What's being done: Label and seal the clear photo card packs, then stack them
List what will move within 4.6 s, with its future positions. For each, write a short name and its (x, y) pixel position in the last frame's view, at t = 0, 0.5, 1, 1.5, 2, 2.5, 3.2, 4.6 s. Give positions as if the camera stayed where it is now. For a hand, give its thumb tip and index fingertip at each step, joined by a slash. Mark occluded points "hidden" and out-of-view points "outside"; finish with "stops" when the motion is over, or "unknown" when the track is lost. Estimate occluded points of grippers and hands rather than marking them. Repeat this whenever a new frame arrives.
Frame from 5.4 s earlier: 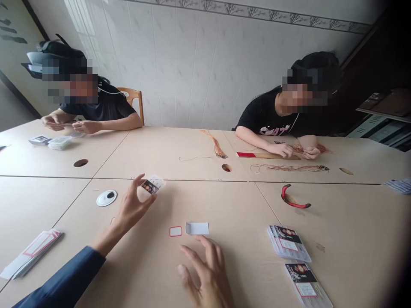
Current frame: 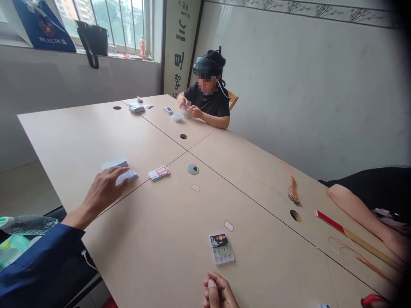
clear plastic pack with black printed label: (222, 248) (222, 248) (227, 247) (241, 227) (233, 215) (238, 234) stops
left hand: (128, 179)/(134, 170) (197, 229)/(203, 216) (216, 252)/(227, 234) (241, 227)/(238, 211) (235, 219)/(234, 207) (241, 229)/(238, 216) (248, 230)/(244, 226) (250, 230)/(243, 227)

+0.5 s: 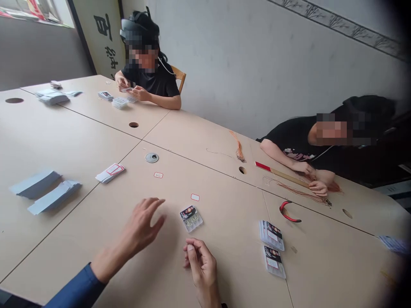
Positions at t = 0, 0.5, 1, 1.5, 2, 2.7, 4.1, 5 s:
clear plastic pack with black printed label: (191, 218) (195, 217) (203, 196) (195, 189) (201, 203) stops
left hand: (163, 215)/(167, 201) (187, 225)/(193, 207) (201, 197)/(198, 184) (196, 192)/(195, 183) (202, 199)/(200, 188) (207, 197)/(205, 195) (208, 196)/(204, 196) (201, 198)/(206, 191)
right hand: (192, 245)/(186, 242) (209, 216)/(206, 209) (222, 199)/(209, 195) (232, 203)/(227, 197) (215, 203)/(211, 199) stops

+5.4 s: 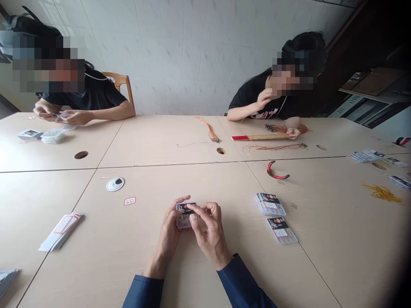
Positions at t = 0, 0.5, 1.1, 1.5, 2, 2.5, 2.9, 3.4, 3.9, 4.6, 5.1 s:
clear plastic pack with black printed label: (186, 216) (186, 215) (186, 216) (189, 217) (190, 218) (192, 220) (187, 225) (186, 231) (185, 233) (185, 237) (189, 238)
red-bordered label on backing strip: (60, 231) (60, 231) (60, 231) (60, 231) (60, 231) (60, 231) (60, 231) (60, 231) (61, 228) (50, 235) (122, 221)
left hand: (183, 208)/(188, 197) (189, 210)/(187, 197) (196, 213)/(188, 197) (197, 216)/(191, 198) (184, 206)/(191, 200) (181, 204)/(187, 202) (156, 207)/(155, 198) (43, 238)/(46, 227) (54, 234)/(57, 229) (47, 237)/(46, 239) (120, 226)/(114, 210)
right hand: (194, 215)/(188, 204) (201, 211)/(198, 203) (200, 210)/(196, 204) (201, 209)/(197, 208) (203, 205)/(199, 208) (201, 206)/(198, 212) (196, 211)/(195, 212) (192, 215)/(192, 214) (196, 214)/(193, 216) (197, 215)/(193, 217) (202, 214)/(197, 214)

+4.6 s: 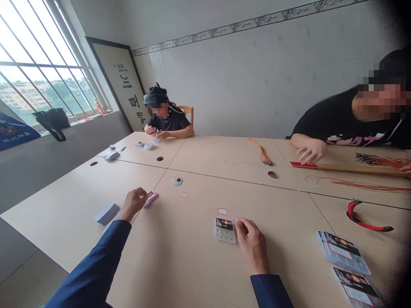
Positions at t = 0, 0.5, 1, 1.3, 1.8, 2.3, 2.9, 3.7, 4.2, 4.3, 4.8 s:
red-bordered label on backing strip: (148, 196) (186, 199) (241, 215) (239, 215) (243, 216) (243, 216) (241, 214) (227, 210) stops
left hand: (147, 196)/(147, 197) (187, 198)/(181, 191) (231, 210)/(227, 214) (228, 208)/(228, 215) (231, 214)/(231, 222) (231, 213)/(232, 222) (233, 215)/(232, 225) (233, 216)/(234, 222) (233, 216)/(234, 224) stops

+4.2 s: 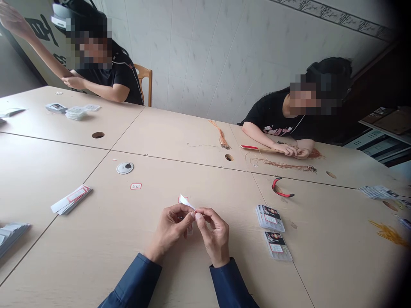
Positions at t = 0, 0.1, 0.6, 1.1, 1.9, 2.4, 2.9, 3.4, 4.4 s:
left hand: (196, 211)/(196, 218) (197, 212)/(196, 220) (198, 213)/(195, 221) (196, 213)/(193, 219) (195, 214)/(193, 220) (195, 215)/(193, 221) (194, 214)/(190, 220) (193, 212)/(190, 218) (186, 204)/(186, 205)

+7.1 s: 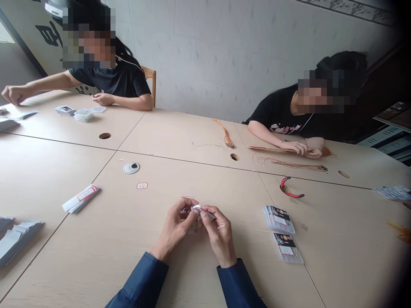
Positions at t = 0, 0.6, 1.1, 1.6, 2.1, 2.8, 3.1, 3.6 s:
clear plastic pack with black printed label: (193, 227) (193, 227) (193, 227) (193, 227) (193, 227) (190, 222) (188, 211) (182, 200)
red-bordered label on backing strip: (201, 210) (196, 207) (196, 209) (198, 207) (199, 208) (211, 207) stops
left hand: (199, 207)/(198, 207) (198, 207)/(196, 207) (198, 207)/(198, 210) (199, 207)/(198, 215) (200, 207)/(196, 212) (187, 228)/(189, 201) (186, 221)/(186, 200) (184, 203)/(176, 186)
right hand: (202, 213)/(198, 212) (201, 214)/(197, 213) (201, 213)/(197, 212) (201, 213)/(199, 209) (203, 212)/(198, 210) (214, 206)/(208, 207) (213, 207)/(209, 206) (211, 208)/(213, 205)

